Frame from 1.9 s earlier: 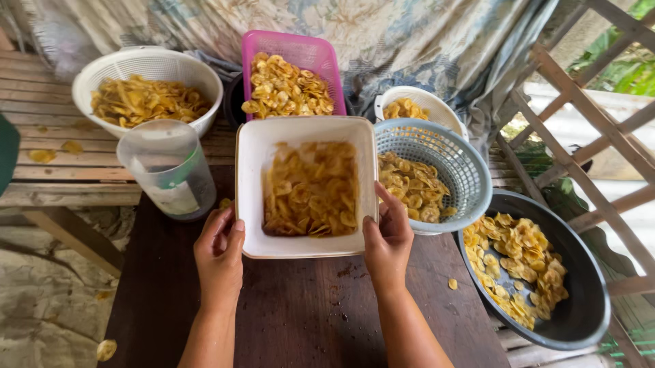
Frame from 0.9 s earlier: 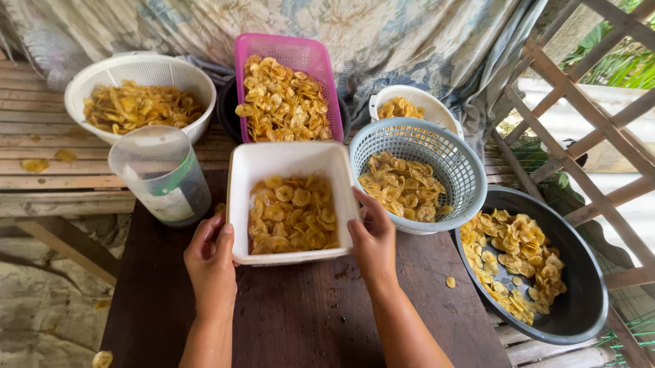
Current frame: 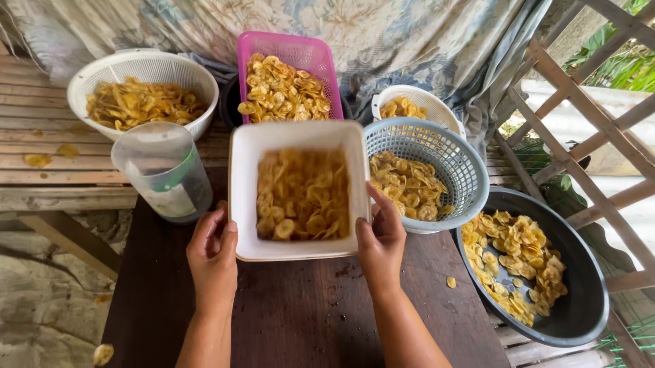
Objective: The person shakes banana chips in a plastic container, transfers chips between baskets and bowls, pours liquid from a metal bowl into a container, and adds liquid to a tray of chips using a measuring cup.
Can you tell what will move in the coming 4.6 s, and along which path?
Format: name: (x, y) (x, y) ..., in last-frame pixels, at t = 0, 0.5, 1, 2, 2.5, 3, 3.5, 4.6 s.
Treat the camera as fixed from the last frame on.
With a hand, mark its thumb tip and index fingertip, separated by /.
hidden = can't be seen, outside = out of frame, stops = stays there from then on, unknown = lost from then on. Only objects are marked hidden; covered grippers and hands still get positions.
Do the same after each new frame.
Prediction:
white square plastic tub: (299, 190) (295, 200) (293, 206) (293, 196) (297, 193) (294, 196) stops
right hand: (362, 224)/(370, 190) (356, 225)/(360, 190) (351, 222)/(352, 189) (355, 229)/(361, 192) (361, 227)/(368, 193) (359, 226)/(367, 193) (354, 226)/(356, 192) (360, 229)/(366, 194)

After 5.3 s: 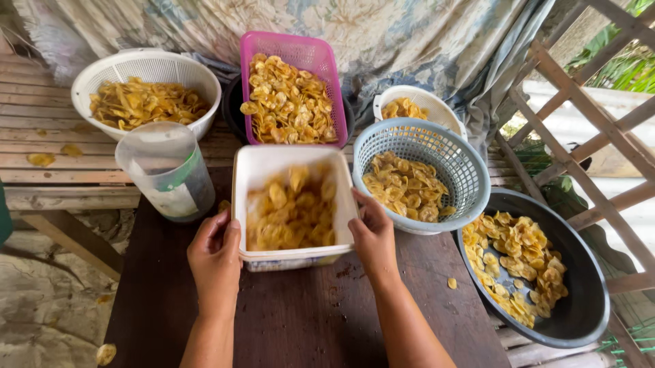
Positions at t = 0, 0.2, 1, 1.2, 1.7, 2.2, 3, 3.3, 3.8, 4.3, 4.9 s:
white square plastic tub: (294, 206) (301, 193) (302, 188) (296, 193) (294, 202) (290, 212) (300, 221) (295, 236) stops
pink rectangular basket: (293, 90) (293, 90) (293, 90) (293, 90) (293, 90) (293, 90) (293, 90) (293, 90) (299, 94) (305, 66) (430, 25)
left hand: (236, 226)/(236, 215) (238, 222)/(236, 211) (238, 219)/(235, 208) (230, 225)/(227, 212) (232, 224)/(232, 216) (232, 226)/(233, 219) (243, 230)/(233, 232) (261, 119)/(252, 114) (251, 117)/(247, 118) (249, 87)/(247, 90) (363, 9)/(350, 26)
right hand: (351, 221)/(352, 188) (360, 227)/(367, 192) (362, 223)/(370, 189) (359, 224)/(366, 190) (354, 224)/(357, 192) (348, 225)/(348, 192) (350, 230)/(356, 199) (357, 117)/(356, 105) (336, 111)/(341, 106) (345, 89)/(345, 86) (463, 63)/(457, 67)

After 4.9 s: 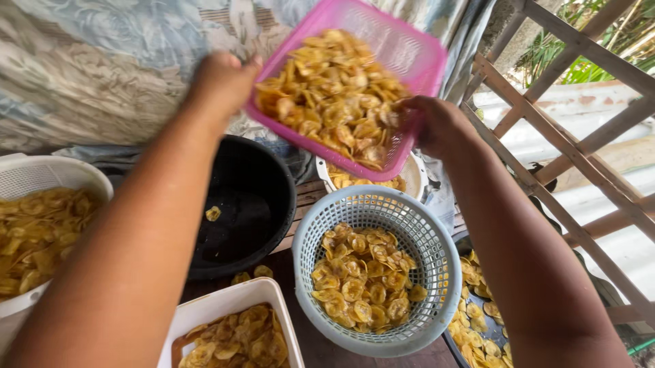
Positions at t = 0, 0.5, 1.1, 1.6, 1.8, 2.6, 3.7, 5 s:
pink rectangular basket: (346, 86) (463, 103) (430, 116) (428, 120) (426, 118) (419, 113) stops
left hand: (262, 62)/(251, 83) (323, 166)/(315, 161) (328, 184)/(319, 175) (329, 185)/(327, 185) (326, 181)/(324, 185) (320, 175)/(306, 168) (357, 132)/(333, 115) (353, 195)/(379, 199)
right hand: (406, 100)/(399, 105) (479, 134)/(494, 118) (445, 148)/(459, 132) (437, 151)/(459, 141) (433, 157)/(455, 147) (429, 152)/(442, 142) (427, 150)/(447, 135) (424, 139)/(442, 124)

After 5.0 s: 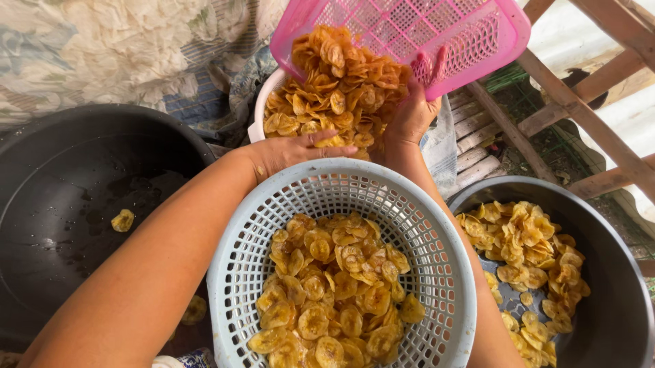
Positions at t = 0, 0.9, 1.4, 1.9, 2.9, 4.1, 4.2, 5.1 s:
pink rectangular basket: (401, 36) (405, 37) (424, 46) (411, 49) (433, 3) (73, 53) (52, 124) (42, 179)
light blue round colander: (342, 281) (342, 281) (342, 281) (342, 281) (342, 281) (342, 281) (342, 281) (342, 254)
left hand: (314, 177)/(350, 179) (314, 187)/(353, 173) (313, 187)/(352, 174) (311, 188)/(349, 172) (278, 186)/(314, 162) outside outside (4, 222)/(11, 216)
right hand: (411, 77)/(436, 51) (409, 75)/(435, 48) (415, 77)/(427, 60) (417, 71)/(427, 59) (418, 37)/(436, 8) (200, 60)/(205, 51) (180, 115)/(174, 107) (417, 238)/(422, 211)

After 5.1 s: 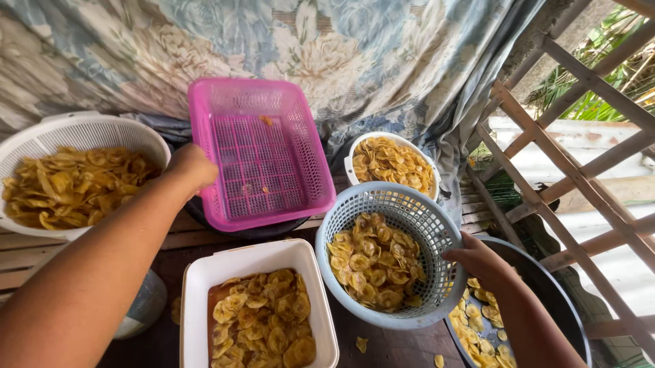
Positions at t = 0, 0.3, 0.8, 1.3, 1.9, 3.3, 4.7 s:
white square plastic tub: (258, 311) (258, 311) (258, 311) (258, 311) (254, 314) (458, 202) (472, 210)
pink rectangular basket: (259, 152) (249, 152) (246, 150) (244, 149) (244, 149) (260, 162) (260, 162)
light blue round colander: (391, 255) (404, 247) (429, 228) (398, 254) (400, 256) (407, 266) (409, 263)
left hand: (210, 171)/(210, 169) (203, 168)/(198, 165) (198, 166)/(193, 166) (198, 168)/(193, 165) (196, 160)/(192, 160) (342, 257)/(347, 236) (348, 257)/(356, 239)
right hand: (443, 254)/(446, 243) (463, 251)/(462, 229) (490, 238)/(495, 222) (452, 257)/(464, 253) (321, 325)/(322, 277) (488, 268)/(485, 248) (514, 273)/(505, 260)

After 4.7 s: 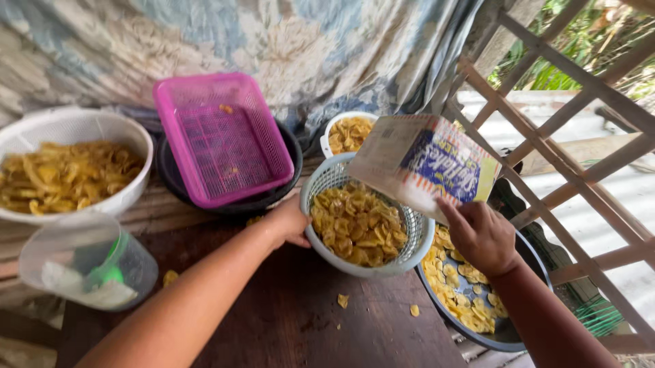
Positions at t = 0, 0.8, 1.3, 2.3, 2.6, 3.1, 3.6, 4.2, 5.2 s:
white square plastic tub: (425, 166) (424, 166) (422, 165) (270, 195) (233, 285) stops
light blue round colander: (366, 216) (365, 216) (365, 216) (372, 218) (372, 218) (370, 214) (388, 190) (395, 186) (391, 181)
left hand: (314, 219)/(322, 203) (310, 217)/(312, 201) (309, 218)/(310, 202) (204, 218)/(182, 182) (174, 302)/(157, 277) (212, 192)/(187, 175) (201, 181)/(173, 158) (194, 178)/(179, 165) (187, 186)/(184, 183)
right hand: (455, 211)/(443, 199) (456, 214)/(440, 196) (455, 213)/(438, 196) (348, 204)/(346, 177) (414, 208)/(439, 197) (424, 211)/(436, 194) (438, 190)/(451, 178) (446, 181)/(463, 167) (446, 184)/(462, 173)

